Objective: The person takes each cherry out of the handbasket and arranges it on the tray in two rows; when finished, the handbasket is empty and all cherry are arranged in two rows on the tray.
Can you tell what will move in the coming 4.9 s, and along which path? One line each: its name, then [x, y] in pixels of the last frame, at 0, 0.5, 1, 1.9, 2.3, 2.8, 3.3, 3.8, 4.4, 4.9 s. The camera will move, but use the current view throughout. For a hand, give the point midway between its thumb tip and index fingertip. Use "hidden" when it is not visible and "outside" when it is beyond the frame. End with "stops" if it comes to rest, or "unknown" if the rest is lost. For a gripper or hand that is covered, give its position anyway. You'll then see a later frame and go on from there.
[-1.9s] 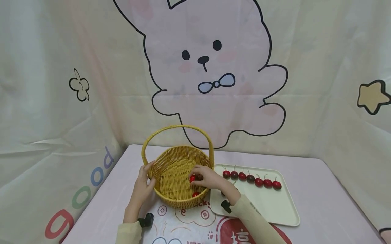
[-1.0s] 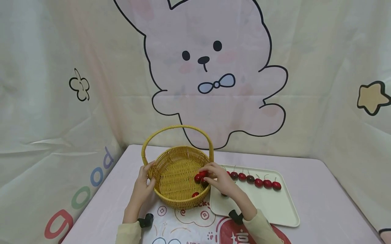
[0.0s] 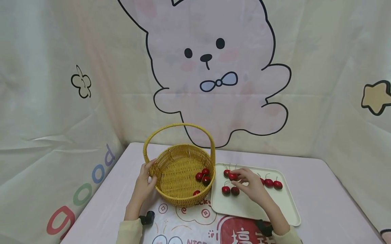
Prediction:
red cherry: [233, 176] [241, 183] [244, 188] stops
right hand: [234, 179] [242, 186] [246, 191] [246, 193] [245, 193] [246, 193] [243, 187] [232, 185] [212, 182] [200, 183]

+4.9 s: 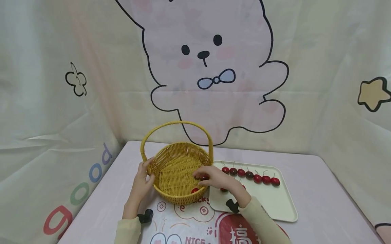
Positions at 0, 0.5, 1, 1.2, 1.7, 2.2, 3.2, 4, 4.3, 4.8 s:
red cherry: [195, 190] [195, 190] [192, 191] [192, 191] [192, 191] [193, 191] [190, 175] [196, 169] [201, 168] [213, 172]
right hand: [198, 181] [194, 188] [193, 192] [193, 192] [192, 192] [192, 192] [189, 179] [196, 171] [202, 171] [215, 175]

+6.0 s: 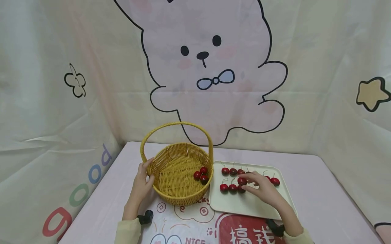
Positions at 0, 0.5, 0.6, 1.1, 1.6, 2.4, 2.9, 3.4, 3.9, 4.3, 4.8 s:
red cherry: [242, 181] [248, 185] [249, 185] [251, 188] stops
right hand: [244, 183] [250, 186] [251, 186] [253, 190] [253, 191] [252, 192] [253, 191] [251, 186] [238, 185] [227, 183] [211, 177]

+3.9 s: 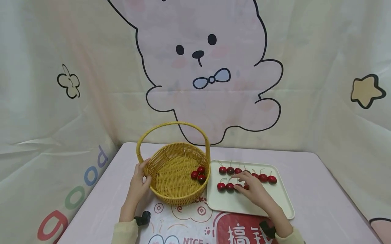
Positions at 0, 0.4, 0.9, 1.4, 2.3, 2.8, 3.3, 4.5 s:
red cherry: [195, 175] [195, 175] [195, 175] [195, 175] [195, 175] [194, 174] [191, 170] [195, 167]
right hand: [236, 184] [225, 182] [209, 177] [199, 174] [193, 173] [193, 176] [191, 172] [195, 168]

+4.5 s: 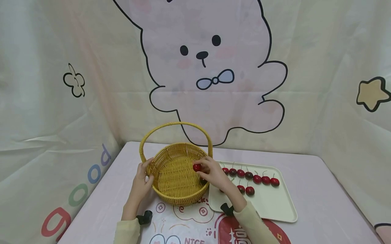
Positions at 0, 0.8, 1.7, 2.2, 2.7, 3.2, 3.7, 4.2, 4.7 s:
red cherry: [197, 167] [203, 177] [230, 182] [244, 185] [255, 186] [260, 190] stops
right hand: [197, 169] [204, 179] [231, 185] [246, 187] [256, 188] [261, 192] stops

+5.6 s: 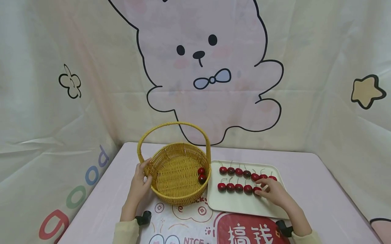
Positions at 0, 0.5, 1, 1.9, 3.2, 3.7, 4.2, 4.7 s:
right hand: [259, 190] [254, 185] [235, 182] [202, 173] [194, 173] [196, 172] [194, 173] [193, 175]

